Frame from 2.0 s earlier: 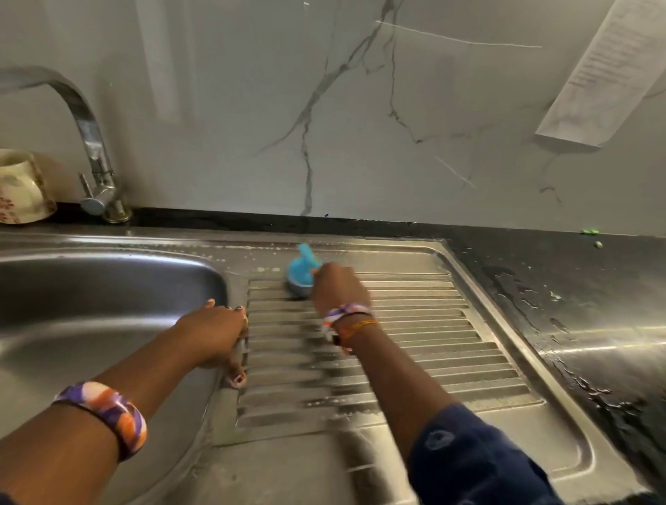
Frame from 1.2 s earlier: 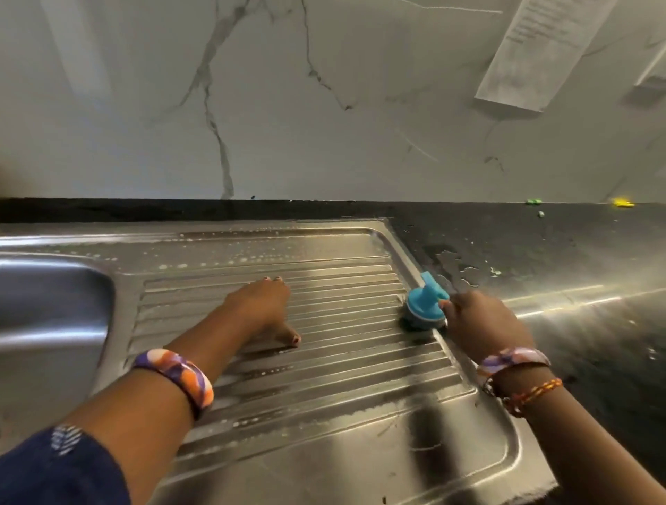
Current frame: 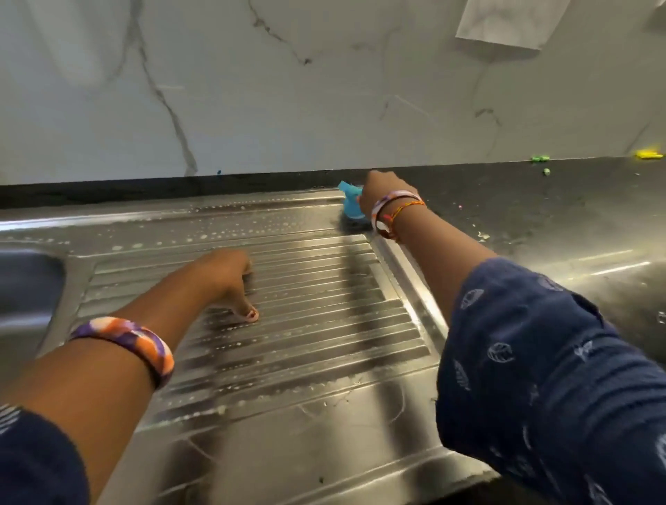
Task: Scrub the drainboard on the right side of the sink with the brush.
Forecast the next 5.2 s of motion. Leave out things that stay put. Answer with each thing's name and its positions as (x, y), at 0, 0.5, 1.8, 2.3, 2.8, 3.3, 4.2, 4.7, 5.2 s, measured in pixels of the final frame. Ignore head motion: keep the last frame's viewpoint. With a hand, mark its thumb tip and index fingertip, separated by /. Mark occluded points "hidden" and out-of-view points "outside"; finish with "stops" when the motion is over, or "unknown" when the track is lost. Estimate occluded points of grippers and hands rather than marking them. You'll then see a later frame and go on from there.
blue dish brush with round scrubber head: (355, 202) (452, 363) outside outside outside outside outside (366, 484) outside
left hand: (257, 316)/(247, 281) (213, 382)/(220, 348) outside outside outside outside outside outside outside
right hand: (359, 196)/(369, 190) (461, 360)/(486, 350) outside outside outside outside/(14, 429) outside outside/(386, 479) outside

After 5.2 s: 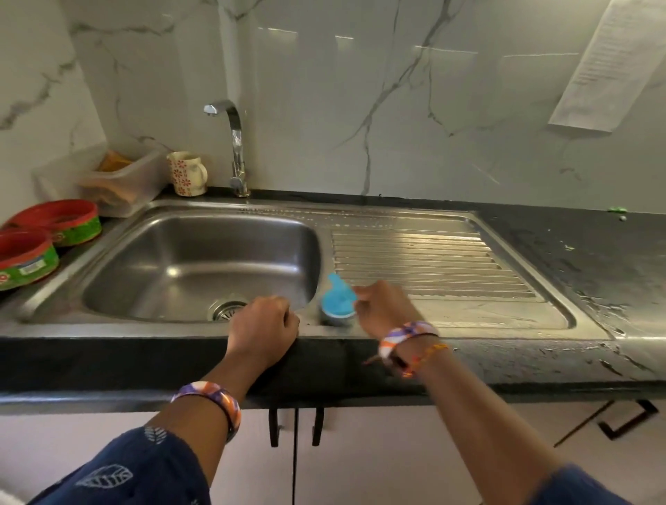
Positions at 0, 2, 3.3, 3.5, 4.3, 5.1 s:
blue dish brush with round scrubber head: (342, 297) (373, 274) (451, 284) (339, 277) (388, 298) (440, 308)
left hand: (295, 305)/(288, 317) (294, 306)/(285, 323) (296, 307)/(287, 324) (297, 306)/(289, 321) (296, 308)/(286, 323) (271, 304)/(267, 334)
right hand: (361, 294)/(352, 286) (396, 272)/(387, 266) (458, 286)/(450, 280) (354, 273)/(345, 263) (423, 293)/(411, 285) (477, 308)/(466, 296)

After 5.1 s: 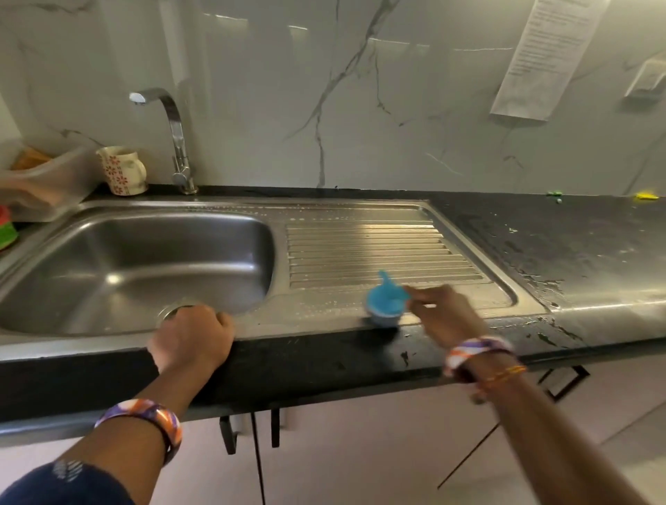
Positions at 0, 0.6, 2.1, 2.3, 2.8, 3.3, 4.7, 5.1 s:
blue dish brush with round scrubber head: (390, 297) (293, 303) (279, 299) (325, 295) (496, 267) (424, 203) (404, 289) (301, 294)
left hand: (217, 307)/(213, 339) (220, 309)/(207, 328) (224, 309)/(213, 323) (222, 308)/(214, 327) (276, 299)/(272, 290) (371, 276)/(369, 231) (205, 327)/(203, 338) (176, 343)/(179, 352)
right hand: (424, 294)/(415, 284) (327, 299)/(319, 284) (291, 305)/(288, 284) (340, 298)/(332, 278) (498, 270)/(499, 268) (427, 209)/(430, 203) (420, 289)/(414, 281) (317, 299)/(310, 285)

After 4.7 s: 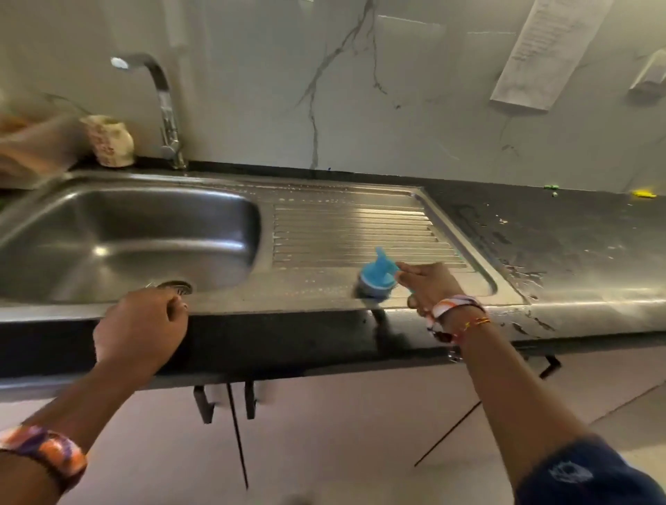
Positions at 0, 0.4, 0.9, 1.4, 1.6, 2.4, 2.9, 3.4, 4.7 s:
blue dish brush with round scrubber head: (382, 273) (278, 272) (352, 258) (361, 272) (399, 273) (409, 271) (138, 272) outside outside
left hand: (179, 300)/(177, 311) (150, 314)/(153, 322) (150, 315)/(154, 323) (149, 318)/(153, 323) (151, 317)/(155, 321) (146, 316)/(149, 326) (48, 337)/(59, 326) outside outside
right hand: (397, 273)/(393, 265) (293, 278)/(288, 265) (348, 256)/(356, 257) (379, 268)/(377, 264) (412, 269)/(413, 267) (415, 267)/(422, 267) (141, 262)/(143, 262) outside outside

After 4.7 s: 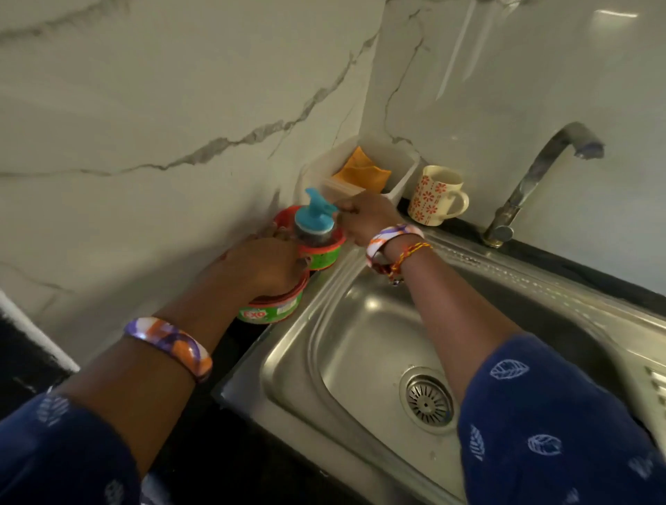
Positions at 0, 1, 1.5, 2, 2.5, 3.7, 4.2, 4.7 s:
blue dish brush with round scrubber head: (318, 213) outside outside (470, 477) outside outside outside outside
left hand: (305, 254)/(296, 231) (316, 470)/(243, 435) (307, 481)/(242, 440) (308, 477)/(243, 436) (311, 482)/(246, 439) (309, 479)/(246, 438) (308, 473)/(245, 433) (303, 480)/(242, 440)
right hand: (341, 211)/(337, 213) outside outside (503, 502)/(472, 448) outside outside outside unknown

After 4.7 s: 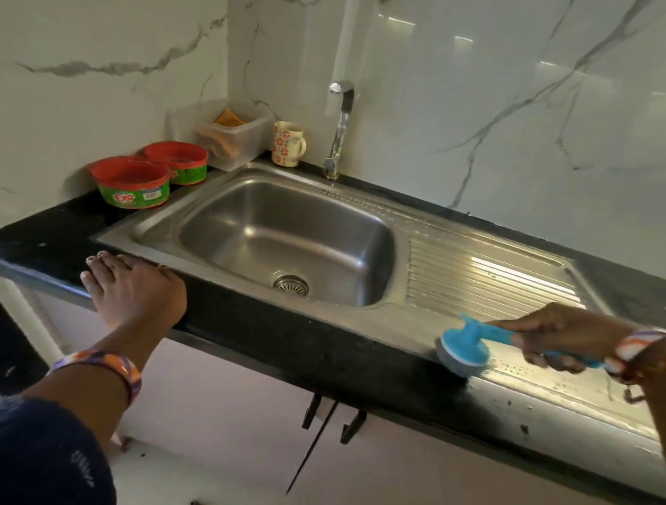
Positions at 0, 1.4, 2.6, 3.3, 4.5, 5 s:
blue dish brush with round scrubber head: (471, 339) (232, 242) (149, 214) (313, 277) (210, 237) (152, 215)
left hand: (154, 266)/(110, 249) (158, 264)/(135, 244) (158, 257)/(134, 238) (159, 263)/(137, 244) (110, 243)/(93, 217) (89, 236)/(82, 216)
right hand: (512, 350)/(481, 329) (246, 238)/(239, 230) (160, 214)/(160, 212) (320, 272)/(304, 262) (218, 235)/(208, 226) (171, 210)/(162, 201)

